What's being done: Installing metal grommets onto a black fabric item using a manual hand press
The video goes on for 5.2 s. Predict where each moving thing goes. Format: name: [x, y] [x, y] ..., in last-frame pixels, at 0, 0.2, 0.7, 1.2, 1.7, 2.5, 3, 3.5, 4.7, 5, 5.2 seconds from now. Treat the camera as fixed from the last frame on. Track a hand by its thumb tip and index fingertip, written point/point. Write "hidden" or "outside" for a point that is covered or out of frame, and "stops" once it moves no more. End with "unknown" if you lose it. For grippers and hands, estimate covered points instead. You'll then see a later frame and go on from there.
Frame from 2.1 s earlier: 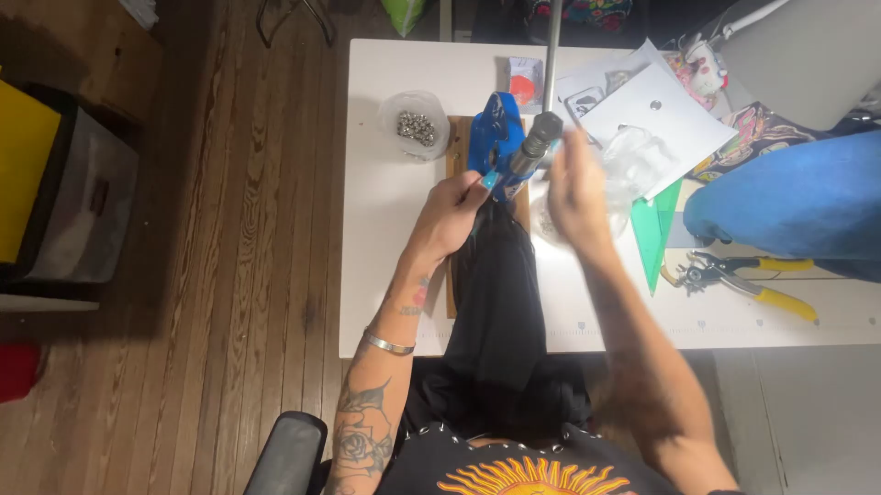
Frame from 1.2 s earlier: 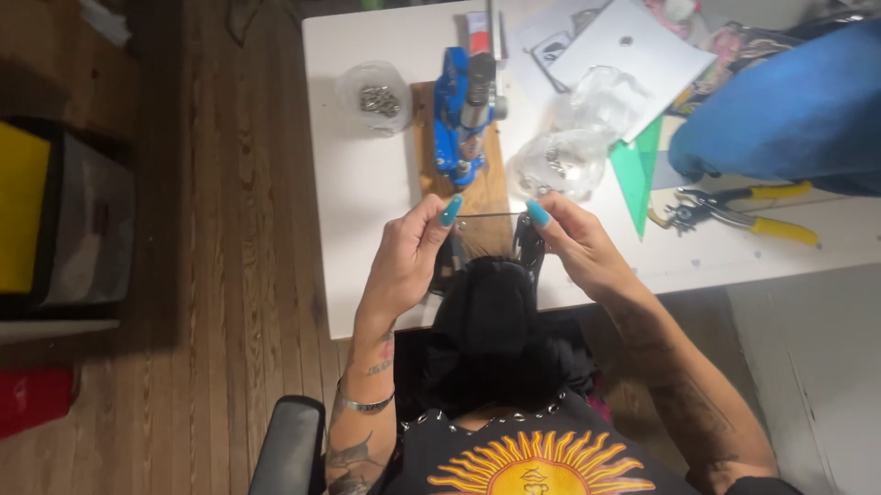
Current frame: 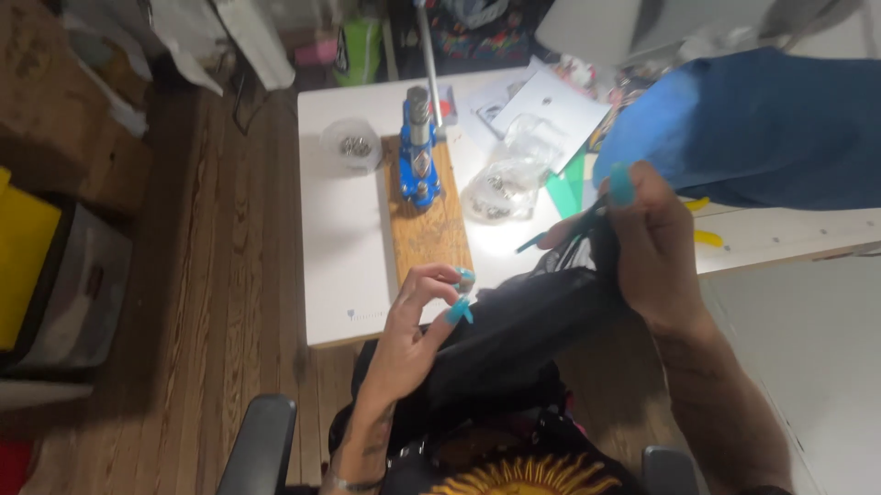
black fabric garment with sheer ruffle: [502, 337] [501, 383] [541, 359] [474, 353] [471, 289] [462, 271] [451, 290] [452, 315] [434, 318] [445, 332] [423, 335]
left hand: [455, 306]/[459, 309] [513, 346]/[504, 280] [416, 351]/[420, 313] [371, 293]/[367, 292] [441, 248]/[420, 224] [405, 210]/[389, 205] [437, 322]/[432, 327] [439, 408]/[438, 385] [427, 432]/[412, 404] [391, 383]/[370, 379] [280, 308]/[267, 360]
right hand: [607, 181]/[609, 217] [609, 191]/[620, 239] outside/[871, 217] [561, 215]/[553, 237] [519, 208]/[518, 209] [496, 200]/[500, 193] [518, 358]/[510, 359] [526, 371]/[507, 365] [450, 361]/[446, 367] [506, 227]/[514, 226] [541, 210]/[547, 196]

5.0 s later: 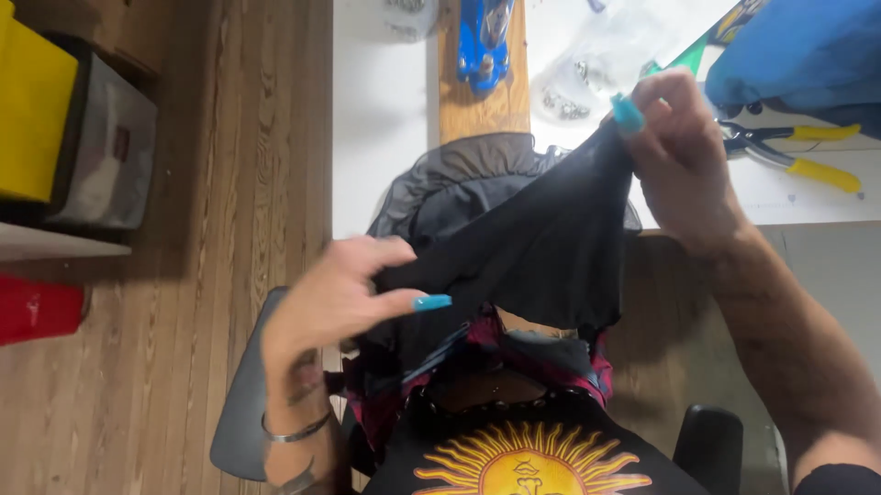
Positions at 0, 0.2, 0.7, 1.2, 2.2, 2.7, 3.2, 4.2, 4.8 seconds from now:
black fabric garment with sheer ruffle: [509, 247] [487, 248] [503, 291] [509, 267] [510, 174] [518, 169] [517, 170] [526, 179] [519, 173]
left hand: [434, 298]/[408, 288] [304, 182]/[286, 249] [417, 386]/[387, 398] [481, 153]/[443, 128] [421, 90]/[406, 96] [447, 107]/[441, 103] [458, 104]/[451, 97] [456, 106]/[445, 98] [477, 123]/[460, 111]
right hand: [620, 119]/[634, 118] [677, 101]/[698, 77] [615, 419]/[612, 400] [621, 189]/[641, 178] [639, 105]/[655, 101] [616, 143]/[622, 133] [567, 162]/[579, 113] [597, 77]/[592, 67] [578, 76]/[578, 73]

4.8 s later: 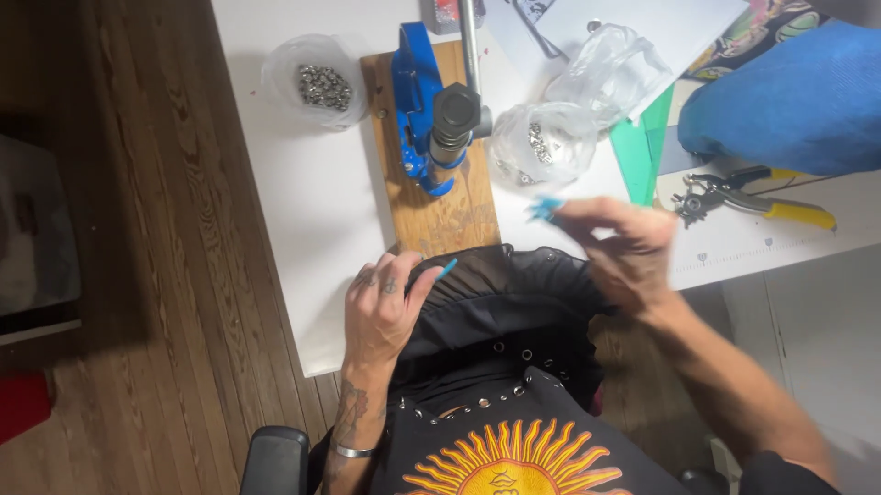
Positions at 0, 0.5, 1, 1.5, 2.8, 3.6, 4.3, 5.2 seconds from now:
black fabric garment with sheer ruffle: [498, 327] [501, 338] [507, 341] [513, 351] [511, 329] [515, 335] [505, 344] [506, 348]
small metal grommet: [553, 216] [532, 214] [549, 213] [497, 230] hidden hidden hidden hidden
left hand: [442, 267]/[420, 256] [443, 266]/[431, 274] [455, 290]/[437, 290] [474, 276]/[479, 271] [445, 240]/[441, 244] [483, 262]/[479, 264] [474, 243]/[467, 256] [462, 238]/[456, 259]
right hand: [549, 214]/[550, 217] [520, 221]/[529, 204] [545, 215]/[547, 203] [480, 237]/[476, 231] [495, 190]/[503, 194] [494, 203]/[502, 207] [481, 240]/[488, 242] [493, 223]/[505, 235]

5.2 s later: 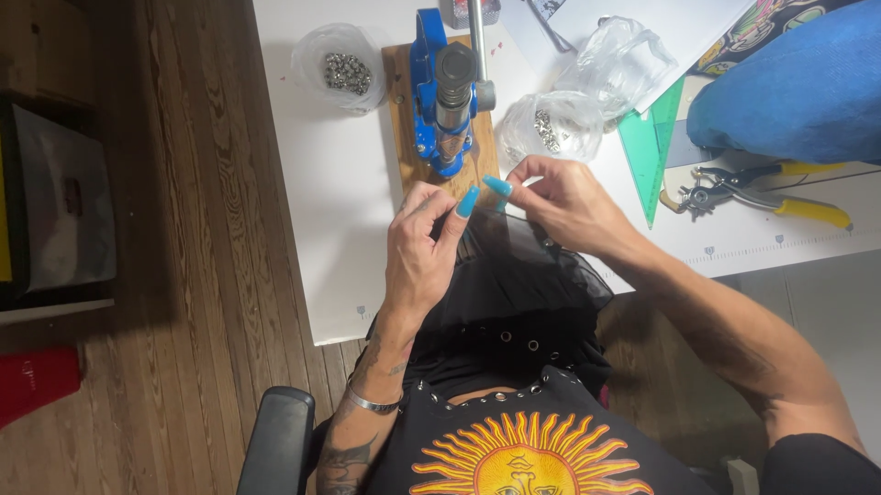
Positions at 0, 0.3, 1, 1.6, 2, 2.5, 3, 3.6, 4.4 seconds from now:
left hand: [463, 201]/[458, 224] [474, 207]/[472, 232] [491, 223]/[495, 233] [481, 242]/[484, 234] [484, 249]/[486, 234] [471, 245]/[477, 230] [470, 241]/[476, 229] [465, 234]/[469, 224] [463, 235]/[467, 227]
right hand: [494, 191]/[506, 206] [511, 154]/[526, 163] [501, 151]/[518, 162] [505, 151]/[520, 161] [497, 143]/[514, 156] [493, 148]/[510, 157] [492, 146]/[509, 159] [490, 155]/[506, 168] [501, 166]/[517, 177]

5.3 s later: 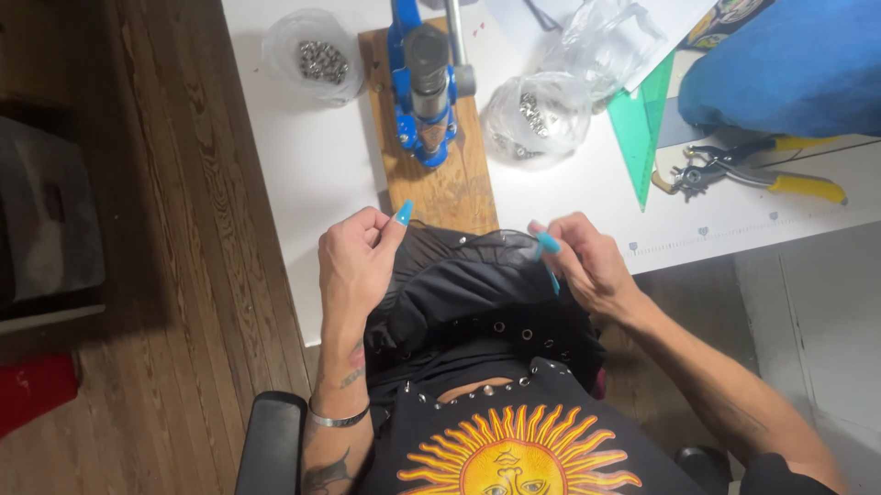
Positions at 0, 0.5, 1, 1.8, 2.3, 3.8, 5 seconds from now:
black fabric garment with sheer ruffle: [482, 309] [481, 304] [490, 290] [482, 292] [477, 303] [483, 322] [475, 320]
left hand: [400, 222]/[395, 248] [397, 215]/[394, 242] [414, 211]/[404, 239] [410, 208]/[404, 237] [444, 254]/[427, 249] [441, 248]/[432, 244] [425, 236]/[436, 247]
right hand: [547, 241]/[543, 250] [542, 266]/[546, 258] [572, 246]/[559, 219] [533, 184]/[537, 186] [466, 178]/[474, 175] [428, 225]/[442, 223] [445, 195]/[458, 198]

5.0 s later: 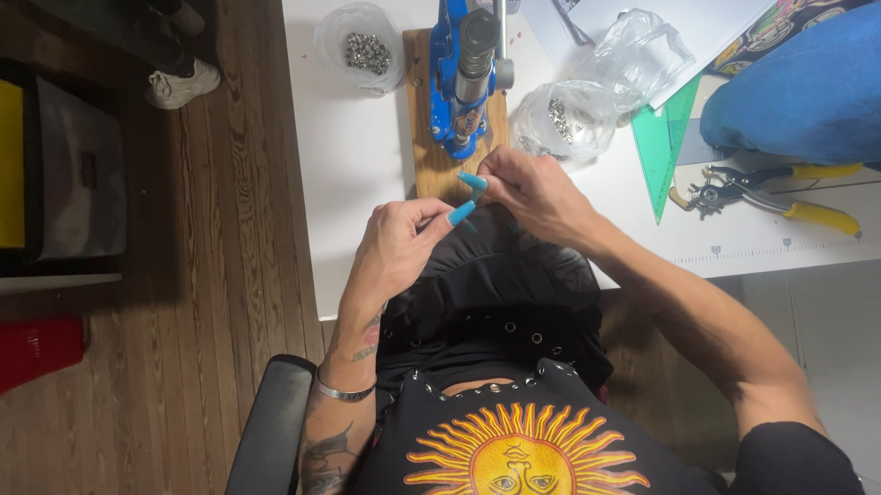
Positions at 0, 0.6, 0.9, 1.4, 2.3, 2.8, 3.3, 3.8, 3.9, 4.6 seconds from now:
black fabric garment with sheer ruffle: [491, 300] [491, 298] [491, 299] [490, 301] [495, 316] [489, 324] [465, 338] [483, 312] [483, 309] [499, 290]
left hand: [453, 213]/[461, 226] [454, 204]/[451, 224] [445, 207]/[449, 228] [464, 209]/[464, 228] [457, 204]/[453, 225] [458, 209]/[457, 206] [438, 203]/[437, 216] [444, 182]/[437, 208] [433, 184]/[426, 205] [508, 193]/[494, 200]
right hand: [475, 179]/[486, 184] [474, 187]/[484, 194] [465, 191]/[479, 201] [468, 193]/[479, 205] [459, 194]/[469, 216] [469, 192]/[470, 206] [460, 194]/[463, 199] [488, 182]/[490, 177] [489, 185]/[488, 180] [495, 193]/[490, 196]

